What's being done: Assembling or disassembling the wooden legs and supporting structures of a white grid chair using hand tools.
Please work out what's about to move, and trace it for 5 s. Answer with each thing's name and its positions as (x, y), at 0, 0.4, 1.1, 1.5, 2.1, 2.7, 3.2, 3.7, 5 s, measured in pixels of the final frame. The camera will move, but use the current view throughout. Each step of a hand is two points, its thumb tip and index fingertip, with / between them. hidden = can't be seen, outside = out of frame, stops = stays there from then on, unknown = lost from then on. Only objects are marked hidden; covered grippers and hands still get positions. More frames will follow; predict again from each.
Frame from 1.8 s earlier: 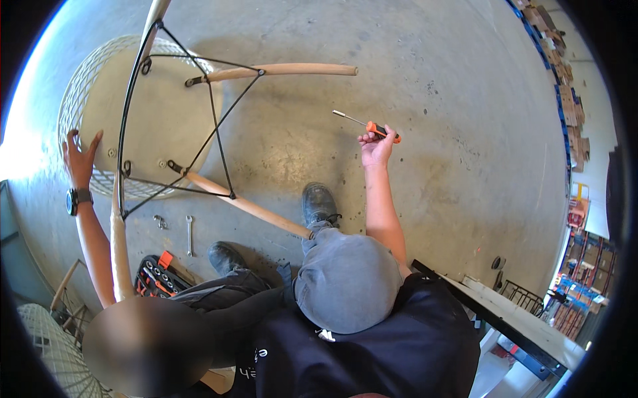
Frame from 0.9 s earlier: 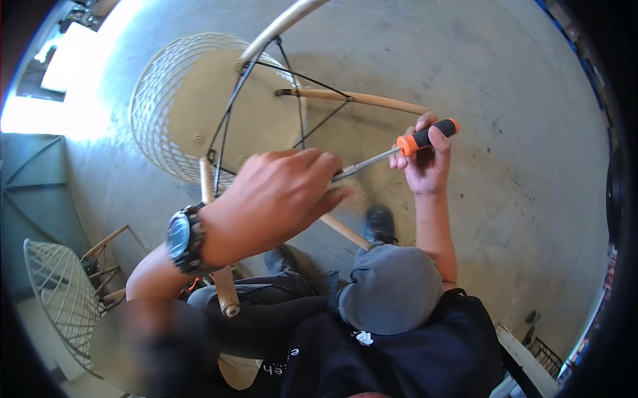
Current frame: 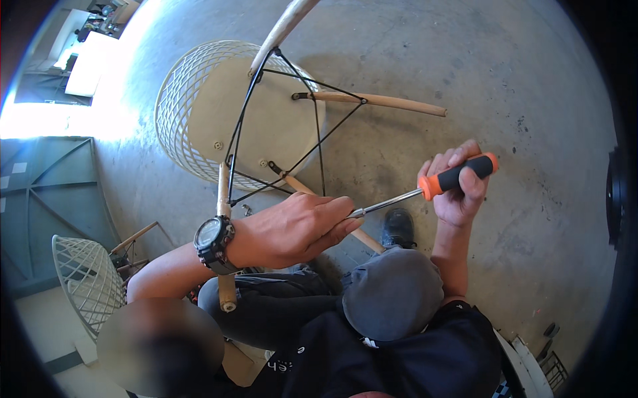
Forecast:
white grid chair with wooden legs: (252, 119) (252, 119) (252, 119) (238, 116) (232, 110) (205, 115) (209, 118) (213, 120) (238, 127)
orange and black screwdriver: (427, 188) (386, 223) (384, 169) (395, 187) (397, 172) (411, 171) (417, 166) (467, 185) hidden
left hand: (356, 228)/(330, 229) (324, 251)/(297, 249) (221, 257)/(235, 252) (157, 229)/(198, 236) (78, 154)/(91, 148) (61, 172)/(73, 162) unknown
right hand: (471, 170)/(455, 157) (407, 225)/(402, 205) (384, 178)/(395, 184) (396, 197)/(406, 201) (395, 182)/(403, 184) (409, 180)/(414, 182) (417, 174)/(421, 174) (484, 182)/(483, 185) (287, 208)/(287, 196)

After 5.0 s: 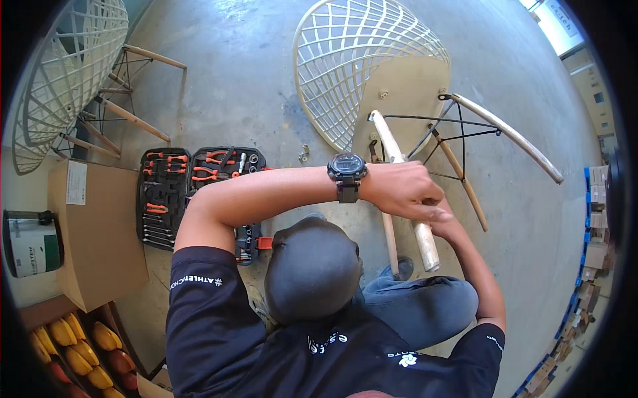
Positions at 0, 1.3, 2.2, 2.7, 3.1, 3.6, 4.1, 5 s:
orange and black screwdriver: hidden (410, 196) (437, 220) (444, 217) (450, 215) (446, 207) (439, 198) (428, 197)
small metal bolt: hidden hidden (420, 211) (425, 209) (428, 212) (421, 194) (416, 189) hidden
left hand: (444, 210)/(418, 201) (366, 194)/(372, 186) (414, 216)/(411, 209) (420, 207)/(410, 207) (421, 206)/(403, 210) (416, 186)/(401, 203) (413, 180)/(406, 202) (404, 181)/(406, 198)
right hand: (408, 207)/(409, 197) (396, 200)/(399, 191) (427, 223)/(429, 213) (431, 219)/(434, 215) (435, 219)/(436, 218) (429, 202)/(430, 195) (422, 196)/(423, 189) (413, 196)/(415, 189)

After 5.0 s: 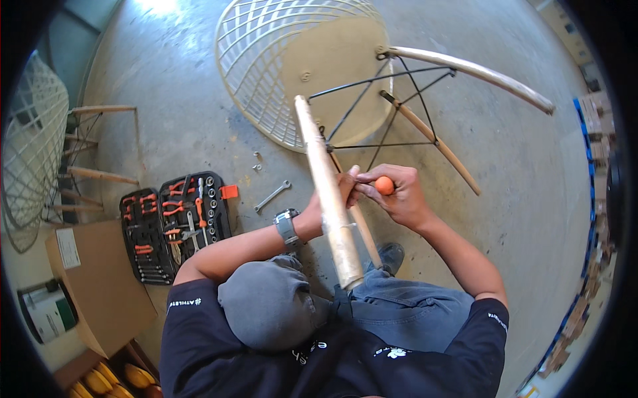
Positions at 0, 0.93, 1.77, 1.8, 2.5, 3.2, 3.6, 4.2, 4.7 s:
orange and black screwdriver: (383, 185) (373, 171) (435, 161) (439, 166) (435, 213) (458, 191) (453, 188) (438, 194) (408, 177)
small metal bolt: hidden hidden (407, 152) (412, 155) (400, 166) (388, 176) (387, 175) (389, 177) (394, 136)
left hand: (353, 171)/(362, 189) (301, 159)/(311, 157) (219, 185)/(214, 195) (216, 204)/(209, 213) (402, 196)/(404, 195) (374, 174)/(383, 172) (373, 173)/(381, 170) (386, 179)/(386, 174) (393, 130)/(394, 132)
right hand: (363, 188)/(363, 179) (351, 177)/(355, 182) (412, 158)/(410, 154) (417, 160)/(415, 155) (418, 212)/(421, 199) (497, 188)/(472, 185) (493, 182)/(469, 181) (459, 199)/(447, 188) (413, 184)/(403, 185)

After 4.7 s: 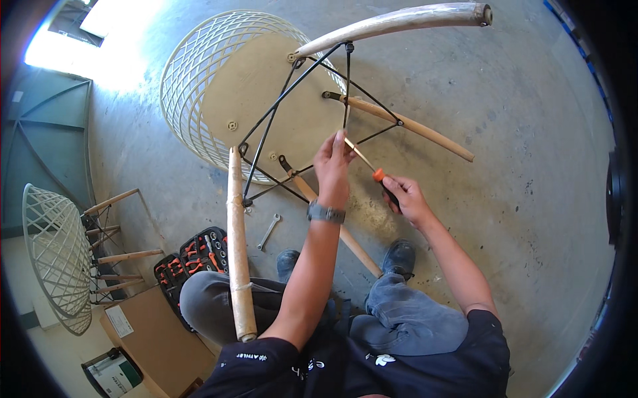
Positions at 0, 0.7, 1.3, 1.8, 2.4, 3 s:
orange and black screwdriver: (378, 174) (355, 116) (355, 105) stops
small metal bolt: (344, 138) (334, 96) (332, 94) hidden hidden hidden
left hand: (338, 133)/(344, 133) (336, 97)/(343, 96) (336, 97)/(341, 96) (301, 199)/(307, 205) (241, 59)/(201, 53) (237, 66)/(197, 54)
right hand: (384, 180)/(376, 184) (359, 122)/(367, 129) (362, 108)/(368, 118) (360, 105)/(368, 117) stops

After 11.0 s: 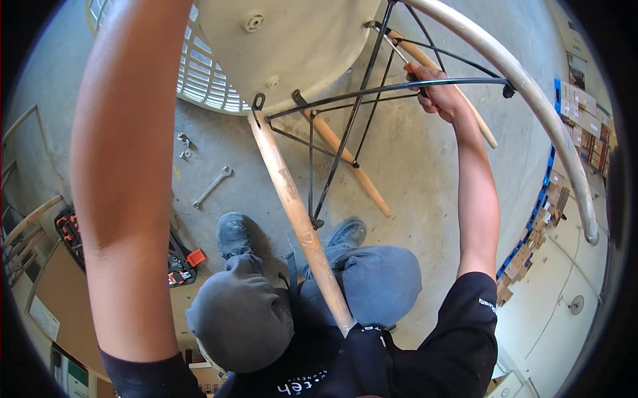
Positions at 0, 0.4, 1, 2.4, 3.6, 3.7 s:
right hand: (411, 61)/(404, 76) (406, 64)/(415, 64) (406, 67)/(415, 66) (407, 65)/(415, 59) (406, 70)/(418, 66) (409, 69)/(415, 65)

